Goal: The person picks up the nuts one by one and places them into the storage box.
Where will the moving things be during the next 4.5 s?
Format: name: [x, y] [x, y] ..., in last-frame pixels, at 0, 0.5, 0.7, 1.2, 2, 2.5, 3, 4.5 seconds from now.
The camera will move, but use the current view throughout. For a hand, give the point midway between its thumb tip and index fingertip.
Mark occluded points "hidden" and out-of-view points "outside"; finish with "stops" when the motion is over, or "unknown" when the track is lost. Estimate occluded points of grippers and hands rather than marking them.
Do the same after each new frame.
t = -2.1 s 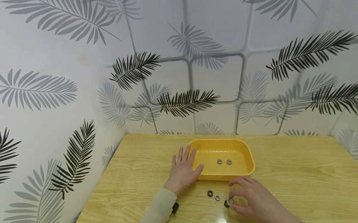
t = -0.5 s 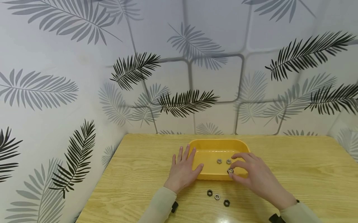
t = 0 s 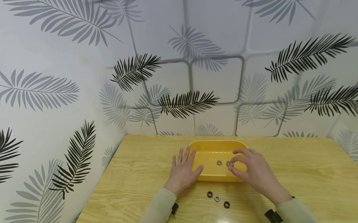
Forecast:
silver hex nut: [231, 165] [229, 159] [228, 156] [224, 155] [214, 158] [213, 160] [211, 163] [211, 163]
right hand: [227, 162] [225, 156] [225, 155] [220, 153] [212, 155] [211, 157] [211, 154] [215, 156]

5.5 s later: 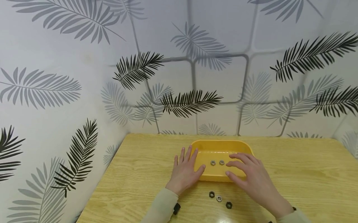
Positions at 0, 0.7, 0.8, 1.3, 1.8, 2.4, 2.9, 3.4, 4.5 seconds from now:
right hand: [224, 165] [224, 173] [224, 175] [223, 180] [224, 187] [225, 192] [225, 195] stops

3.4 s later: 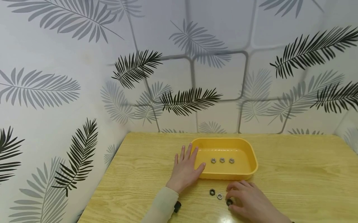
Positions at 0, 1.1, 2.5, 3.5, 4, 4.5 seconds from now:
black hex nut: [229, 203] [228, 200] [229, 192] [230, 177] [230, 169] [231, 165]
right hand: [224, 197] [223, 195] [224, 187] [226, 173] [226, 165] [226, 161]

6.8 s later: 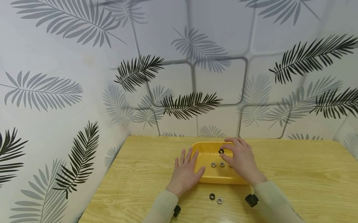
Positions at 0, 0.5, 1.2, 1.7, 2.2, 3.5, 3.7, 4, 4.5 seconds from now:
black hex nut: [221, 151] [220, 153] [220, 157] [204, 155] stops
right hand: [218, 150] [217, 150] [217, 153] [217, 152] [219, 153] [219, 162] [219, 165] [219, 173] [219, 183]

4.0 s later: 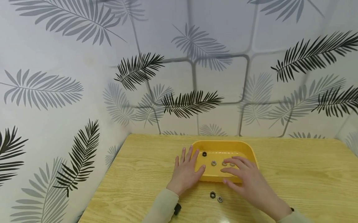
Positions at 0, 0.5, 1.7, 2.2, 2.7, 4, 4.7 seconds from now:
silver hex nut: [220, 199] [220, 199] [220, 199] [220, 199] [220, 200] [220, 202] [223, 187]
right hand: [219, 172] [219, 182] [219, 191] [219, 195] [217, 196] [215, 197] [220, 183]

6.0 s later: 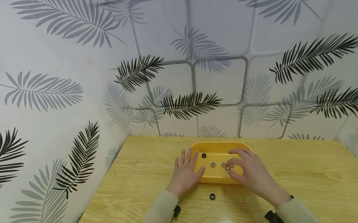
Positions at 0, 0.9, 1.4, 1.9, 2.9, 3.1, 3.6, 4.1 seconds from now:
silver hex nut: [228, 168] [230, 157] [229, 152] [228, 151] [224, 155] [223, 156] [214, 170] [214, 170]
right hand: [224, 165] [226, 155] [226, 151] [224, 150] [220, 153] [220, 155] [219, 155] [220, 160]

